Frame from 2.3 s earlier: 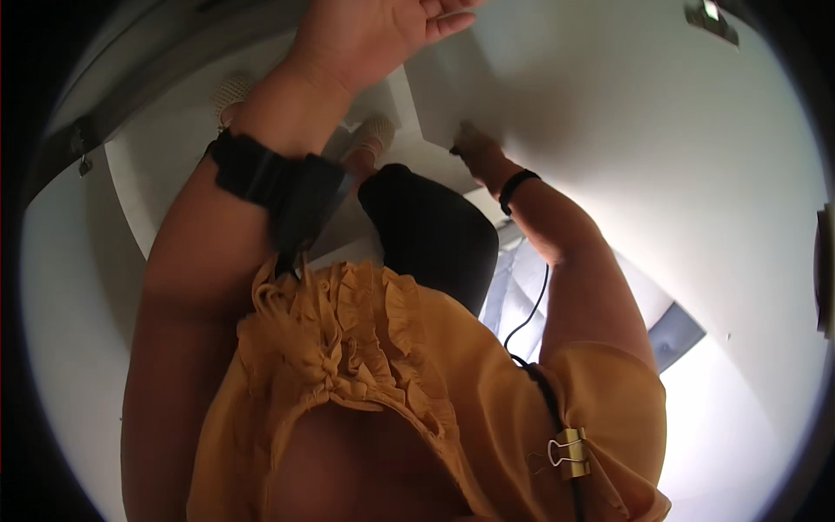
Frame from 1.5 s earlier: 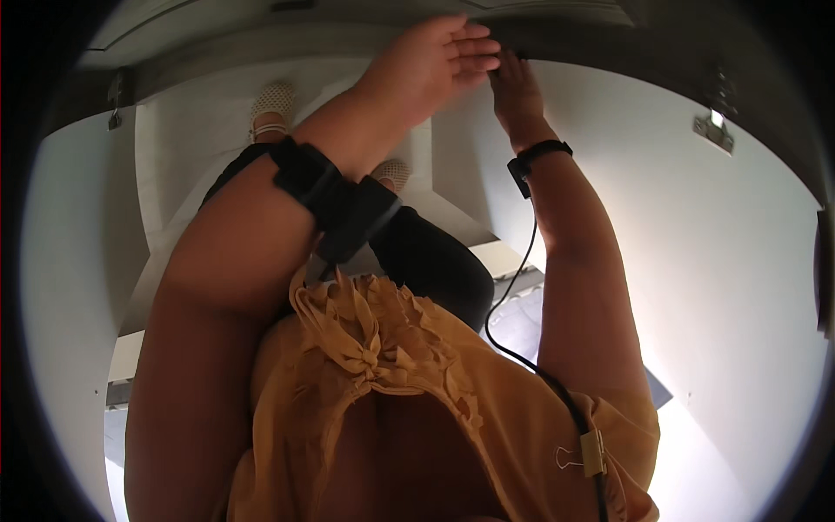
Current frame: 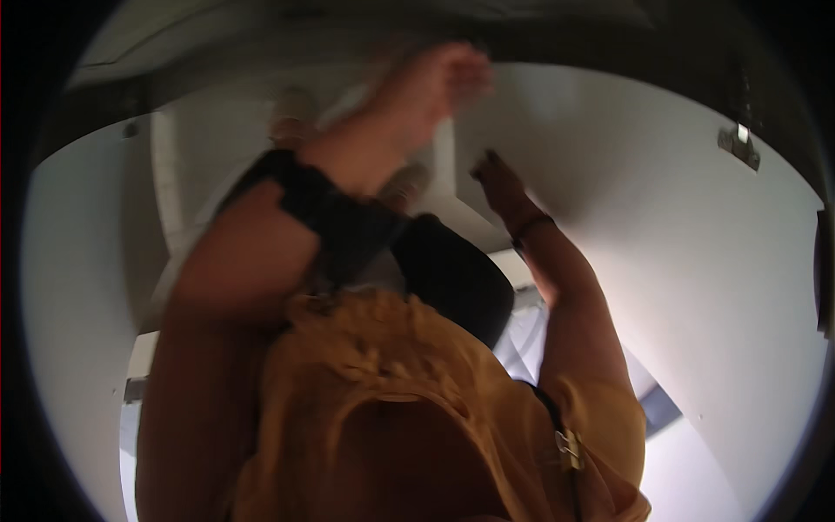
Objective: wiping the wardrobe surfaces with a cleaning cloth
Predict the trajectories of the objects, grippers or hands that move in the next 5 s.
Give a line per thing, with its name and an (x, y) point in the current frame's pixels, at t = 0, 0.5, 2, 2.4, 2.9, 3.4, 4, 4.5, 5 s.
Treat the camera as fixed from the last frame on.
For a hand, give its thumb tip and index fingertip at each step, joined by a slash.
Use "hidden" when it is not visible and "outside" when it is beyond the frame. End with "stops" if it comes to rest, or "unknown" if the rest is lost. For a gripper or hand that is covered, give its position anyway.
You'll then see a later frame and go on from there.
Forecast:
dark cleaning cloth: (481, 164) (544, 143) (185, 380) (310, 327) (265, 170) (238, 179) hidden hidden hidden
left hand: (480, 46)/(497, 63) (457, 49)/(473, 64) (122, 416)/(131, 373) (119, 311)/(152, 285) (144, 214)/(162, 201) (147, 223)/(161, 214) (128, 240)/(138, 224) (152, 201)/(165, 185) (141, 228)/(150, 213)
right hand: (494, 178)/(485, 171) (540, 158)/(534, 144) (264, 466)/(199, 339) (357, 342)/(292, 302) (263, 159)/(256, 138) (241, 159)/(237, 157) unknown

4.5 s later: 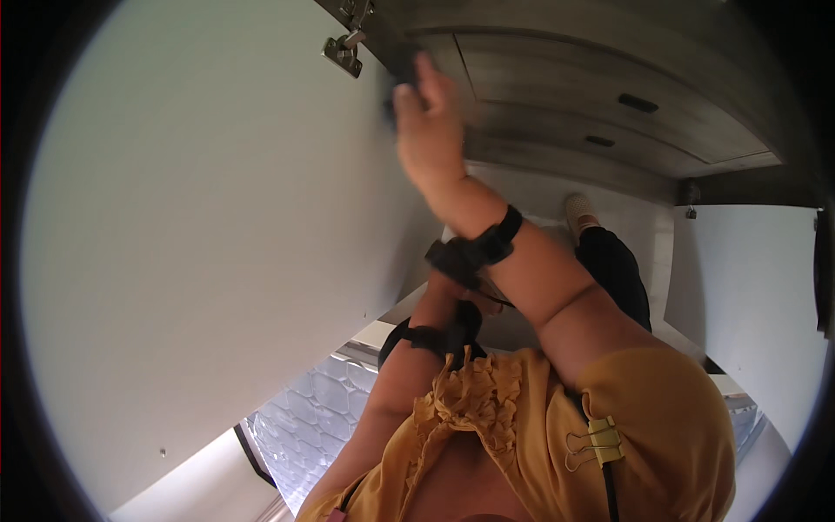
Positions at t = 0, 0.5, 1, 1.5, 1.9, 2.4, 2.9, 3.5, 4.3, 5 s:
dark cleaning cloth: (401, 91) (365, 91) (440, 134) (444, 168) (449, 168) (450, 180) (445, 186) (438, 192) (433, 217) (270, 109)
left hand: (456, 227)/(468, 224) (437, 242)/(446, 236) (421, 250)/(430, 243) (421, 252)/(422, 247) (408, 257)/(414, 253) (413, 255)/(420, 250) (406, 257)/(414, 252) (413, 251)/(419, 246) (409, 241)/(417, 233) (412, 262)/(411, 251)
right hand: (404, 93)/(419, 62) (355, 135)/(364, 87) (437, 148)/(444, 130) (438, 179)/(446, 168) (455, 162)/(454, 157) (448, 182)/(451, 174) (404, 287)/(397, 289) (440, 205)/(439, 196) (438, 225)/(440, 221) (251, 169)/(278, 85)

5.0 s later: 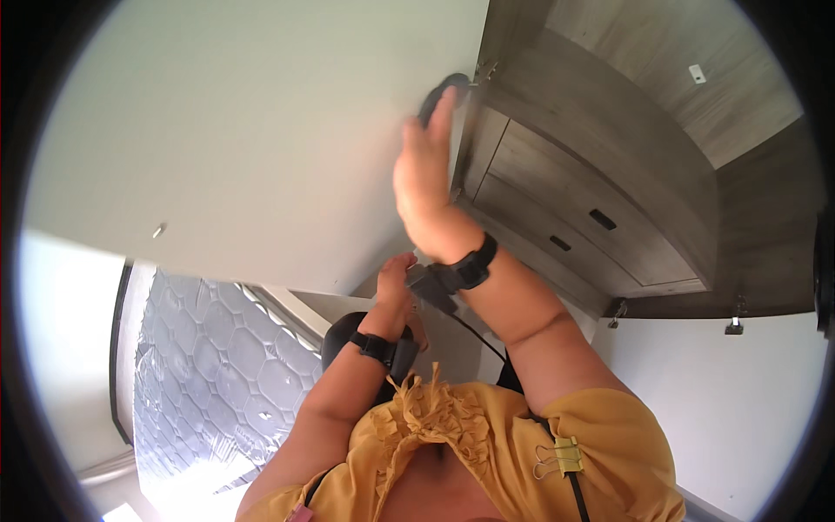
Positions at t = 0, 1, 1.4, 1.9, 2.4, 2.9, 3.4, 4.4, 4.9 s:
dark cleaning cloth: (444, 98) hidden hidden hidden hidden hidden (140, 153) hidden hidden

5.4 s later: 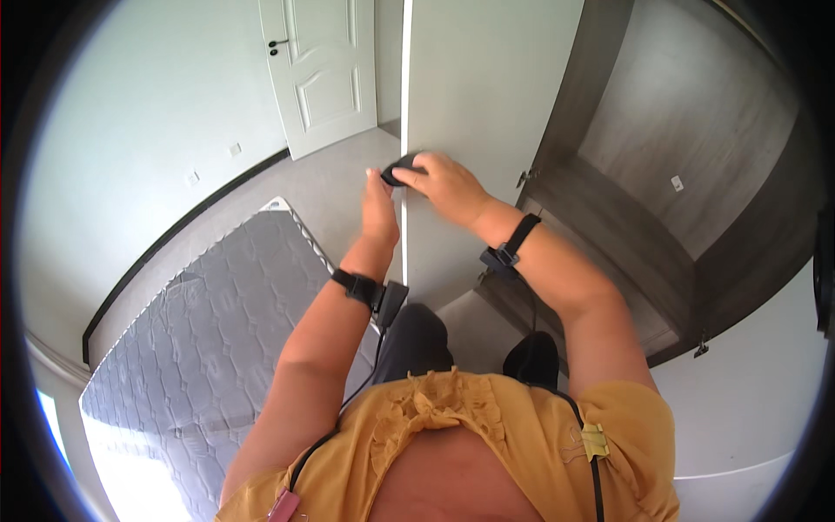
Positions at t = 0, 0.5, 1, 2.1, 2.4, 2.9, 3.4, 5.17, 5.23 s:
dark cleaning cloth: (401, 170) outside (405, 89) (537, 39) (560, 81) (408, 120) (516, 141) (415, 223) (410, 233)
left hand: (369, 168)/(381, 168) (392, 167)/(416, 170) (379, 171)/(395, 165) (412, 174)/(394, 150) (412, 174)/(386, 155) (387, 165)/(395, 151) (426, 211)/(411, 193) (378, 210)/(387, 206) (370, 216)/(380, 213)
right hand: (418, 186)/(399, 175) outside (415, 109)/(406, 100) (540, 56)/(540, 38) (551, 91)/(560, 77) (414, 143)/(411, 119) (512, 147)/(520, 134) (422, 232)/(406, 227) (424, 238)/(408, 232)

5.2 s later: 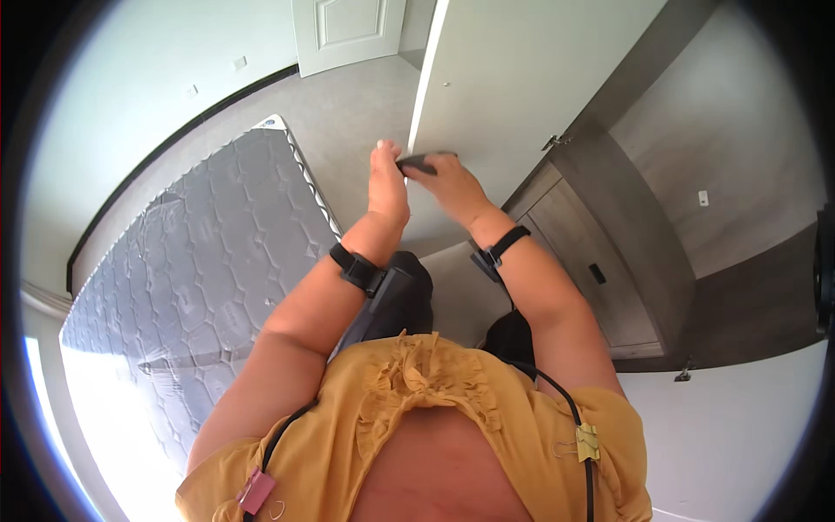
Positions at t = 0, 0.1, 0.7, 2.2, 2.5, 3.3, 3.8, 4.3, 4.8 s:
dark cleaning cloth: (419, 164) (411, 175) (422, 109) (469, 165) (466, 105) (519, 163) (557, 83) (579, 111) (558, 117)
left hand: (377, 143)/(389, 139) (367, 149)/(380, 147) (332, 147)/(352, 140) (384, 148)/(405, 147) (384, 190)/(396, 188) (373, 208)/(376, 209) (470, 215)/(472, 221) stops
right hand: (424, 177)/(407, 167) (426, 184)/(408, 174) (430, 119)/(419, 108) (466, 164)/(485, 158) (449, 125)/(471, 102) (518, 165)/(536, 162) (542, 95)/(562, 83) (573, 111)/(587, 107) (545, 125)/(566, 115)

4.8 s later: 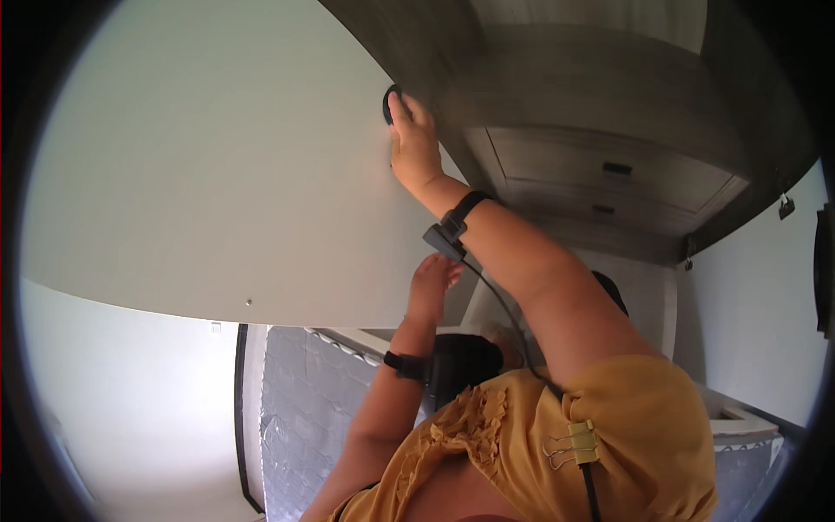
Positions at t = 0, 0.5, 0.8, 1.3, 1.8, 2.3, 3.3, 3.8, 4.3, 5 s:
dark cleaning cloth: (393, 104) (423, 131) (419, 141) (412, 143) (454, 205) (480, 231) (499, 250) (473, 266) (444, 209) (324, 224)
left hand: (442, 257)/(453, 255) (472, 262)/(476, 257) (456, 249)/(463, 247) (466, 279)/(461, 267) (445, 277)/(455, 279) (454, 284)/(463, 288) (466, 282)/(475, 284) (451, 285)/(459, 285) (455, 302)/(464, 298) (463, 303)/(474, 296)
right hand: (395, 124)/(393, 94) (428, 145)/(429, 119) (427, 162)/(421, 139) (408, 169)/(421, 137) (454, 209)/(461, 194) (477, 238)/(484, 224) (492, 254)/(507, 237) (464, 267)/(477, 259) (442, 210)/(450, 197) (298, 204)/(297, 161)

